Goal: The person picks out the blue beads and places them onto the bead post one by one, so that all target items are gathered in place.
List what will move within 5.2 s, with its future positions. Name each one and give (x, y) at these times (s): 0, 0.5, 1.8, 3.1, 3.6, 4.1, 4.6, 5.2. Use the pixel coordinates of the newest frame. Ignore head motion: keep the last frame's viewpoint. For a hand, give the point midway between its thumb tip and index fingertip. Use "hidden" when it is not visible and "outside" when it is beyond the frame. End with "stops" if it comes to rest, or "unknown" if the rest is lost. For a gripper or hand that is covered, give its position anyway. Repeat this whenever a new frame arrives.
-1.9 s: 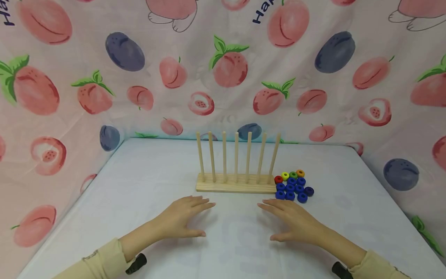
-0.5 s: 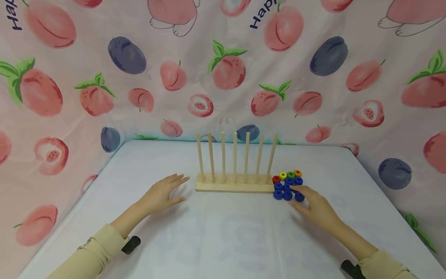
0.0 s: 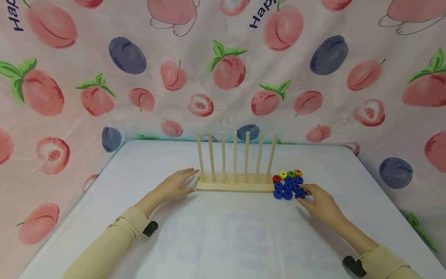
blue bead: (300, 195) (300, 195) (301, 198) (281, 190) (272, 185) (262, 181) (247, 171) (231, 163)
right hand: (300, 193) (302, 196) (302, 200) (283, 190) (272, 186) (262, 181) (247, 171) (231, 163)

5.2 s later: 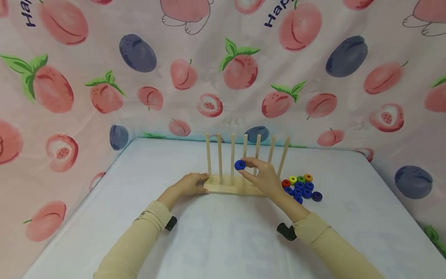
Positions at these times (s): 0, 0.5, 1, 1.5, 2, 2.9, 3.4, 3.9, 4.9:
blue bead: (240, 165) (230, 158) (227, 149) (223, 138) (219, 131) (220, 130) (221, 182) stops
right hand: (241, 166) (231, 159) (229, 151) (225, 139) (221, 132) (220, 131) unknown

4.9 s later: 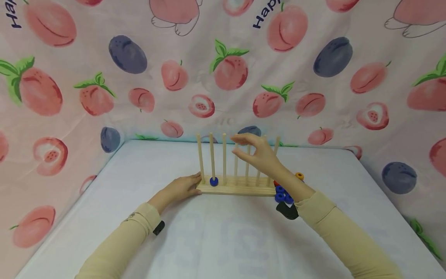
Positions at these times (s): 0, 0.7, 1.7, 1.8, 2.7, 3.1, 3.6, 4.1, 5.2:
right hand: (234, 145) (264, 162) (286, 181) (286, 183) (290, 195) (292, 199) stops

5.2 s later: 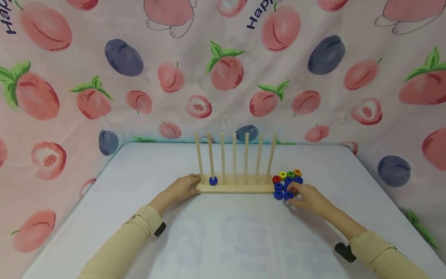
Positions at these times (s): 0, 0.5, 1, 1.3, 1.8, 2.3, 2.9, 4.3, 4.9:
blue bead: (289, 197) (280, 199) (270, 200) (263, 199) (255, 196) (245, 188) (237, 176) (222, 161) (218, 149)
right hand: (288, 197) (280, 199) (270, 200) (263, 199) (255, 196) (245, 189) (237, 177) (222, 161) (218, 150)

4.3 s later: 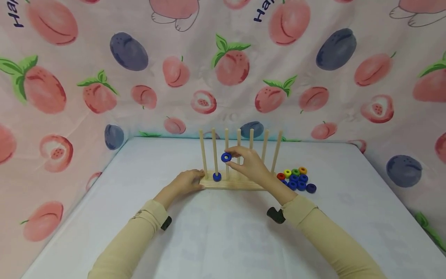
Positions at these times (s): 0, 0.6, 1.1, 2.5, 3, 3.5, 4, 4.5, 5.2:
blue bead: (226, 157) (222, 145) (217, 139) (214, 124) (213, 125) (214, 126) (215, 147) (217, 173) (217, 173)
right hand: (227, 157) (222, 147) (218, 140) (214, 124) stops

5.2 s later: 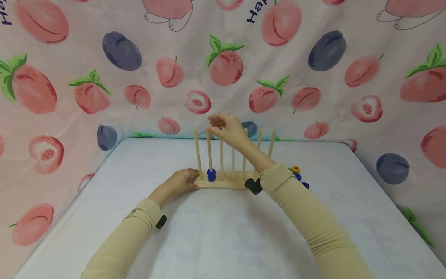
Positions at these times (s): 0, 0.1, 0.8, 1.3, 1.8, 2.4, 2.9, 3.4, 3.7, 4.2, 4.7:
right hand: (209, 125) (209, 124) (231, 133) (256, 145) (270, 155) (273, 173) (276, 183) (278, 188) (278, 189) (278, 190) (275, 192)

